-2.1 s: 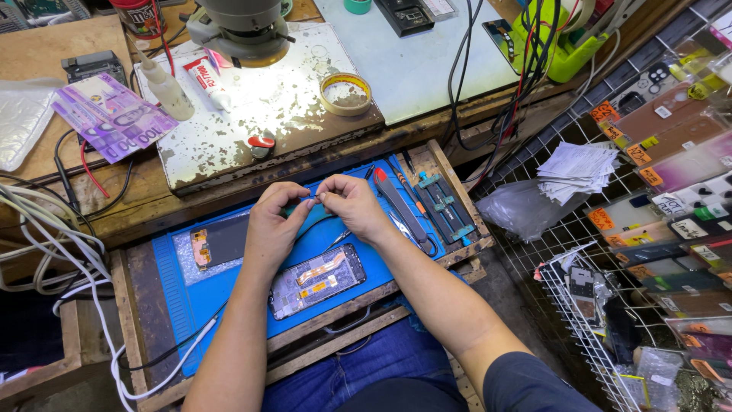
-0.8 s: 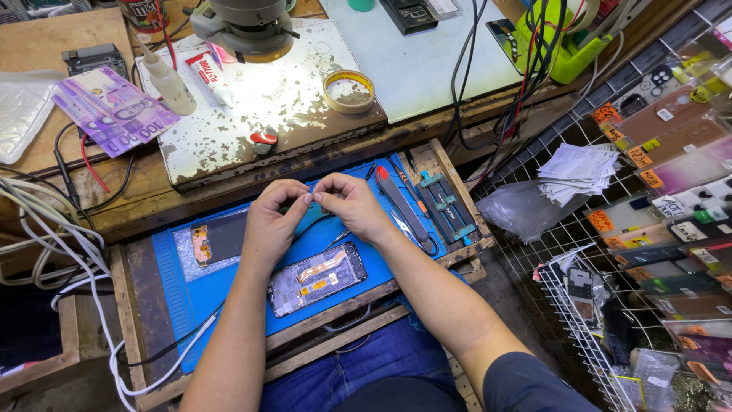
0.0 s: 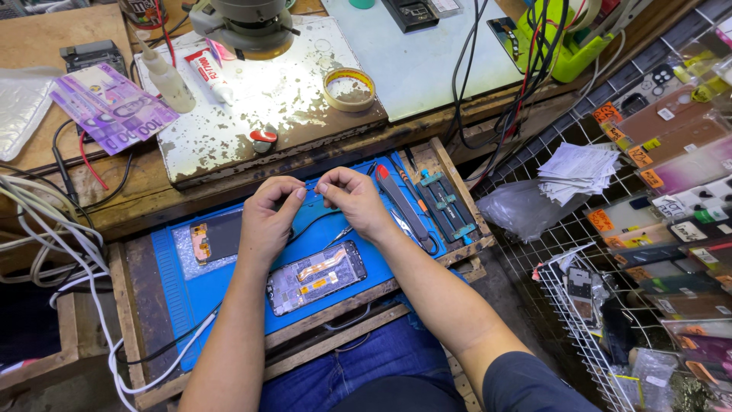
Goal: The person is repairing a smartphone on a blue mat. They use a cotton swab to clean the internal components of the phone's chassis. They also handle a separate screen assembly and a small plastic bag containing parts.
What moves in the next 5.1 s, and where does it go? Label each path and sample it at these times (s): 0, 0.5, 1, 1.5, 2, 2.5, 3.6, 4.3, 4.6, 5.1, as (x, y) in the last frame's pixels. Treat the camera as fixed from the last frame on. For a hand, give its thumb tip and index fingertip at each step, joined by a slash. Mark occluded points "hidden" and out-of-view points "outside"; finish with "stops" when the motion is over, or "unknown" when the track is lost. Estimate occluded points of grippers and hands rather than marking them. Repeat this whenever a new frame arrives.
clear plastic compartment box: hidden hidden hidden hidden hidden (219, 396) (249, 394) (253, 391) (254, 389) (297, 301)
shallow wooden storage drawer: (337, 338) (337, 338) (337, 338) (337, 338) (301, 373) (323, 353) (333, 353) stops
left hand: (303, 191)/(303, 191) (304, 194)/(304, 194) (303, 195)/(300, 195) (299, 198)/(293, 196) (325, 405)/(307, 370) (326, 392)/(317, 378) (234, 411)/(223, 392) (235, 403)/(234, 394) outside/(223, 394) (282, 303)/(278, 286)
right hand: (321, 186)/(319, 186) (316, 191)/(313, 188) (320, 189)/(317, 188) (319, 190)/(316, 189) (299, 241)/(297, 240) (306, 265)/(303, 261) (305, 369)/(308, 368) (306, 355)/(308, 350) (315, 365)/(316, 361) (356, 319)/(355, 316)

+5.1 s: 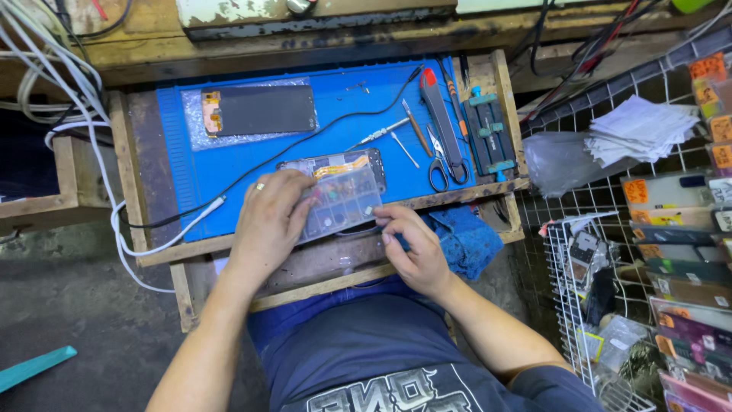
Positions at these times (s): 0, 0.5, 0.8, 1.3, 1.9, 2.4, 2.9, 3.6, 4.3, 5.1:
clear plastic compartment box: (328, 204) (329, 199) (331, 198) (333, 199) (335, 199) (337, 201) (339, 203) (337, 202) (339, 202) (325, 245)
left hand: (312, 203)/(311, 183) (327, 239)/(322, 200) (328, 239)/(325, 201) (337, 238)/(339, 210) (342, 239)/(343, 209) (347, 236)/(345, 213) (345, 219)/(338, 203) (342, 215)/(334, 202) (346, 230)/(339, 212) (323, 289)/(334, 263)
right hand: (387, 236)/(386, 233) (376, 246)/(380, 238) (362, 255)/(365, 249) (374, 245)/(377, 239) (371, 242)/(375, 236) (370, 252)/(373, 249) (370, 246)/(373, 240) (364, 208)/(366, 199) (394, 202)/(392, 183) (377, 257)/(368, 248)

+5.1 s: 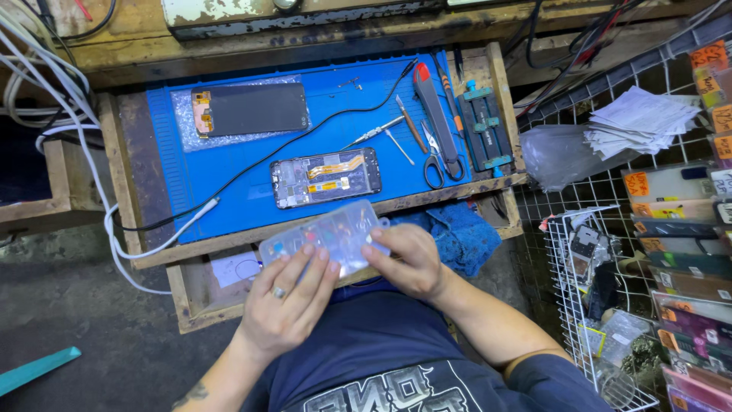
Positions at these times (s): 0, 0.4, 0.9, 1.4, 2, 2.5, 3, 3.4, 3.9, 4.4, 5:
clear plastic compartment box: (323, 245) (321, 260) hidden hidden hidden hidden hidden hidden hidden hidden hidden
thin silver precision screwdriver: (376, 132) (376, 132) (376, 132) (376, 132) (376, 132) (370, 137) (429, 134) (411, 145) hidden hidden hidden
open phone chassis with orange flex cables: (326, 177) (326, 177) (326, 177) (326, 177) (326, 177) (330, 178) (333, 171) (337, 171) (338, 175) (340, 171) (336, 176)
left hand: (320, 289)/(331, 263) (307, 292)/(316, 259) (290, 252)/(276, 234) (254, 246)/(252, 222) (285, 285)/(269, 240) (312, 204)/(303, 164) (318, 200)/(309, 156) (321, 200)/(312, 155) (319, 169)/(319, 144) (309, 192)/(294, 153) (309, 154)/(309, 159)
right hand: (375, 257)/(366, 247) (351, 275)/(341, 259) (341, 267)/(338, 246) (342, 265)/(340, 248) (387, 236)/(381, 220) (386, 134)/(382, 123) (431, 142)/(441, 115) (405, 150)/(421, 125) (418, 148)/(417, 139) (409, 161)/(415, 158) (375, 136)/(377, 127)

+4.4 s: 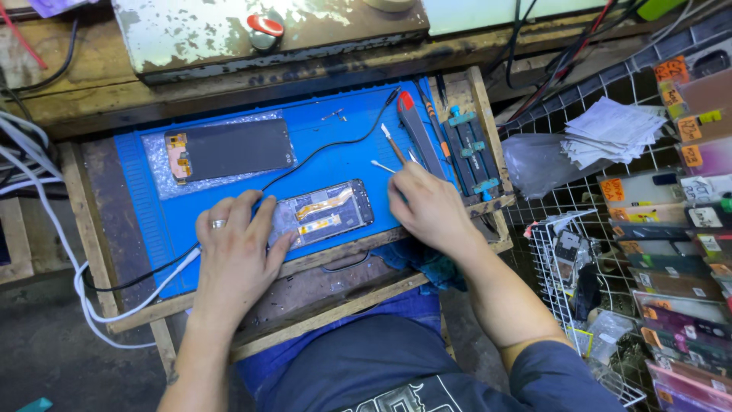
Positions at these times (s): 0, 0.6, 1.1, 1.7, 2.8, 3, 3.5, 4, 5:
thin silver precision screwdriver: hidden hidden hidden hidden (435, 224) (416, 193) (395, 182) (400, 179) (379, 176)
left hand: (291, 238)/(272, 199) (288, 200)/(288, 203) (298, 197)/(293, 202) (297, 197)/(295, 199) (298, 193)/(297, 197) (304, 190)/(296, 195) (318, 206)/(312, 204) (326, 241)/(314, 201) (322, 241)/(306, 192)
right hand: (390, 196)/(396, 193) (353, 173)/(354, 164) (368, 172)/(375, 167) (355, 165)/(353, 156) (425, 229)/(416, 218) (410, 196)/(404, 171) (393, 175)/(402, 155) (398, 173)/(410, 152) (369, 179)/(372, 153)

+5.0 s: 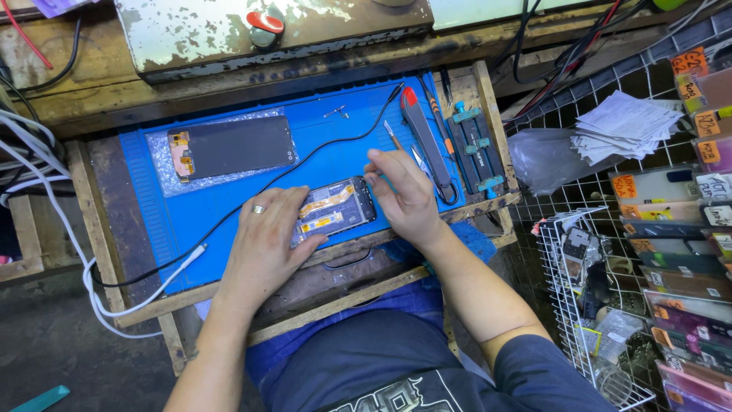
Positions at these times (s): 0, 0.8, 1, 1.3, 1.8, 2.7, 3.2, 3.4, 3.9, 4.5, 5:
thin silver precision screwdriver: (380, 174) (387, 176) (396, 179) (381, 182) (388, 179) (365, 190) hidden hidden hidden (371, 193) (377, 188)
left hand: (322, 239)/(305, 190) (320, 242)/(302, 193) (320, 241)/(302, 194) (319, 234)/(307, 196) (326, 201)/(323, 193) (307, 229)/(300, 210) (304, 229)/(297, 210) (304, 227)/(295, 211) (301, 230)/(294, 214) (320, 232)/(315, 210) (324, 230)/(316, 206)
right hand: (368, 177)/(370, 151) (375, 180)/(379, 149) (388, 186)/(414, 155) (370, 191)/(390, 162) (376, 189)/(400, 156) (372, 195)/(366, 177) (365, 192)/(355, 171) (367, 192)/(357, 172) (358, 198)/(348, 181) (366, 205)/(369, 181) (372, 198)/(379, 168)

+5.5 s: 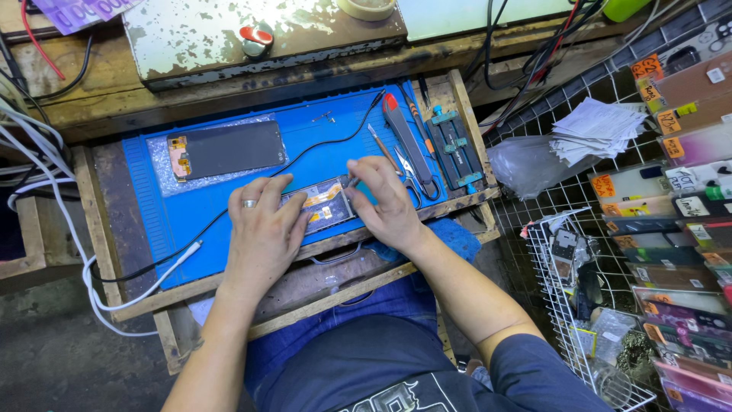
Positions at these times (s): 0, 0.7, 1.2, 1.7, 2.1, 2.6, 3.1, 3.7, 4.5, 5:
thin silver precision screwdriver: (353, 182) (368, 179) (363, 181) (375, 177) (369, 175) (361, 173) (359, 175) (356, 178) (370, 180) (374, 188)
left hand: (307, 218)/(304, 197) (337, 204)/(333, 188) (344, 193)/(343, 188) (342, 188)/(336, 186) (314, 187)/(309, 188) (292, 206)/(287, 195) (302, 216)/(295, 201) (306, 214)/(300, 197) (323, 201)/(318, 194) (301, 203)/(297, 189)
right hand: (352, 192)/(352, 164) (364, 189)/(374, 158) (358, 189)/(359, 164) (372, 182)/(386, 149) (360, 182)/(360, 161) (356, 177)/(358, 155) (353, 178)/(345, 156) (357, 186)/(356, 156) (363, 193)/(382, 157) (368, 196)/(388, 165)

